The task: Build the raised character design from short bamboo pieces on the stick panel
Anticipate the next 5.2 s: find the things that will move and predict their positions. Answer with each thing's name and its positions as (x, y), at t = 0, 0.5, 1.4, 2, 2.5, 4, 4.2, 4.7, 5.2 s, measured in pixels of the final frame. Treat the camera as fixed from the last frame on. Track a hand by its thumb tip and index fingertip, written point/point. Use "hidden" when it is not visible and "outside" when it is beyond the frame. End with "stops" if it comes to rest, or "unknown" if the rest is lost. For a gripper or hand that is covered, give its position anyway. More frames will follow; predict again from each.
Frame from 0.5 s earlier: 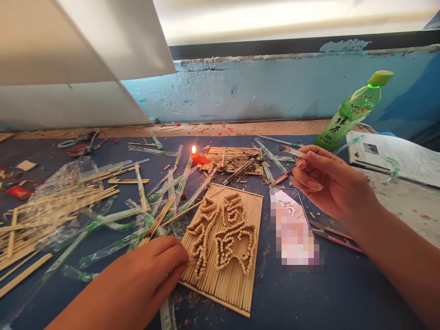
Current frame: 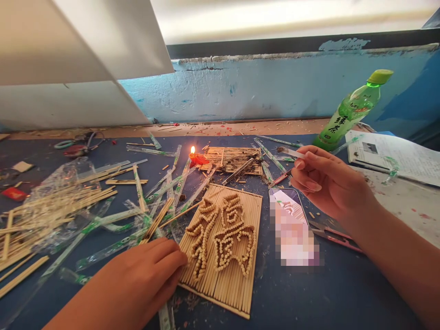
short translucent glue stick: (291, 152) (289, 153) (205, 145) (207, 148) (206, 148) (229, 156) (234, 167) (229, 174) (246, 161)
short bamboo piece: hidden hidden (185, 163) (185, 166) (187, 167) (192, 166) (199, 173) (203, 176) (202, 175)
right hand: (305, 158)/(303, 154) (303, 158)/(300, 156) (208, 144)/(211, 143) (208, 150)/(210, 146) (207, 150)/(210, 147) (238, 153)/(234, 157) (245, 168)/(240, 168) (239, 173)/(234, 172) (250, 164)/(253, 163)

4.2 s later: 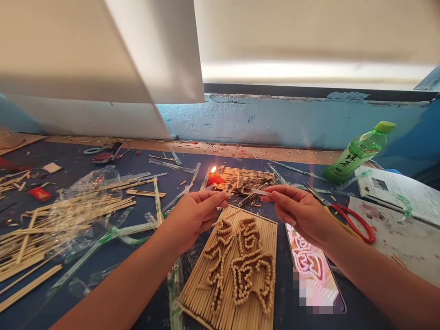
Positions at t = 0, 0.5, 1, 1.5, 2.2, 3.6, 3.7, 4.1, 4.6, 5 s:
short translucent glue stick: (258, 192) (254, 198) (268, 187) (258, 198) (270, 187) (270, 191) (270, 192) hidden hidden hidden
short bamboo piece: (228, 194) (231, 198) (230, 197) (232, 199) (232, 199) (233, 203) (233, 204) (243, 206) (243, 210) (266, 199)
left hand: (231, 193)/(228, 208) (234, 194)/(229, 211) (232, 194)/(227, 213) (234, 197)/(229, 214) (234, 197)/(229, 211) (238, 201)/(234, 211) (238, 202)/(234, 210) (243, 210)/(240, 215) (245, 216)/(244, 218) (238, 208)/(238, 212)
right hand: (271, 194)/(263, 193) (264, 199)/(258, 196) (274, 190)/(275, 189) (266, 200)/(268, 200) (276, 188)/(281, 189) (271, 193)/(277, 196) (272, 191)/(277, 194) (253, 214)/(249, 207) (248, 212)/(245, 215) (278, 204)/(274, 201)

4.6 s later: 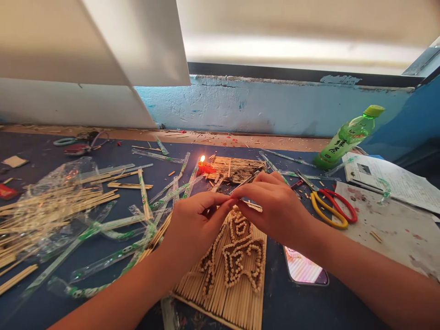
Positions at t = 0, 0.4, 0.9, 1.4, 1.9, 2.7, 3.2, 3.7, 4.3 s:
short bamboo piece: (232, 198) (256, 186) (256, 244) (251, 259) (264, 216) (249, 259) stops
left hand: (235, 204)/(235, 206) (227, 196)/(228, 200) (229, 198)/(229, 208) (235, 209)/(239, 210) (248, 232)/(255, 235) (226, 195)/(227, 209) (226, 196)/(228, 212) (229, 197)/(222, 221) (227, 197)/(229, 211)
right hand: (238, 200)/(235, 203) (268, 191)/(263, 187) (268, 246)/(264, 249) (261, 261)/(257, 265) (274, 216)/(274, 215) (260, 264)/(251, 266) (259, 263)/(251, 268) (257, 261)/(248, 268) (255, 263)/(247, 268)

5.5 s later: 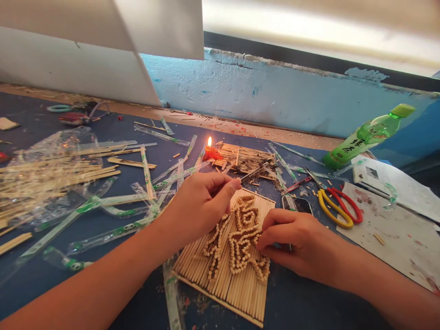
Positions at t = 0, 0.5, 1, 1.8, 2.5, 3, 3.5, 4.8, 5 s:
left hand: (240, 185)/(240, 200) (242, 185)/(238, 205) (242, 185)/(239, 203) (242, 186)/(238, 206) (243, 187)/(233, 209) (240, 187)/(232, 207) (241, 185)/(238, 195) (195, 264)/(192, 273) (194, 259)/(194, 276)
right hand: (263, 253)/(257, 258) (263, 252)/(257, 257) (263, 251)/(258, 254) (263, 250)/(259, 253) (298, 243)/(281, 199) (296, 192)/(289, 189) (297, 187)/(291, 185) (278, 173)/(274, 174) (282, 169)/(279, 170)

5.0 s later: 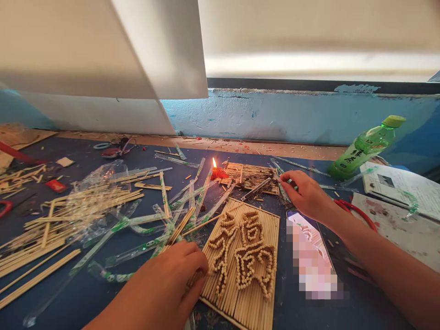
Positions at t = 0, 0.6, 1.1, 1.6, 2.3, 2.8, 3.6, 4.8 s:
short translucent glue stick: (282, 188) (282, 185) (283, 185) (277, 179) (227, 167) (224, 169) (224, 169) hidden
short bamboo piece: (208, 274) (207, 278) (204, 231) (221, 205) (219, 199) (218, 199) (217, 195) (217, 193)
left hand: (204, 273)/(204, 289) (192, 279)/(197, 290) (206, 231)/(200, 233) (224, 203)/(220, 206) (218, 196)/(223, 207) (218, 200)/(223, 203) (217, 197)/(220, 196) (215, 195)/(218, 194)
right hand: (283, 184)/(281, 184) (286, 182)/(285, 183) (285, 183)/(285, 185) (281, 184)/(281, 189) (228, 174)/(230, 171) (226, 175)/(228, 171) (226, 177)/(227, 172) unknown

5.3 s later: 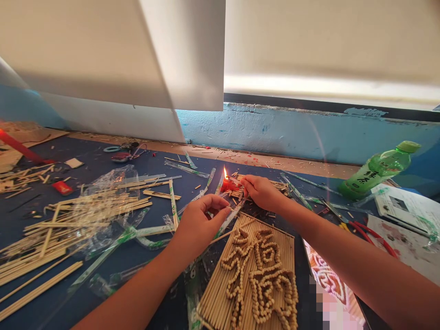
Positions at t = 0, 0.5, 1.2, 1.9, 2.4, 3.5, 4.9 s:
short translucent glue stick: (236, 182) (237, 182) (257, 198) (252, 207) (251, 208) (253, 206) (283, 214)
left hand: (231, 209)/(229, 209) (232, 208)/(230, 210) (232, 201)/(232, 216) (236, 202)/(234, 214) (235, 202)/(233, 215) (236, 204)/(234, 215) (237, 209)/(232, 209)
right hand: (238, 191)/(238, 186) (238, 190)/(238, 185) (261, 199)/(258, 209) (259, 210)/(257, 221) (258, 211)/(258, 222) (259, 210)/(258, 220) (278, 199)/(282, 204)

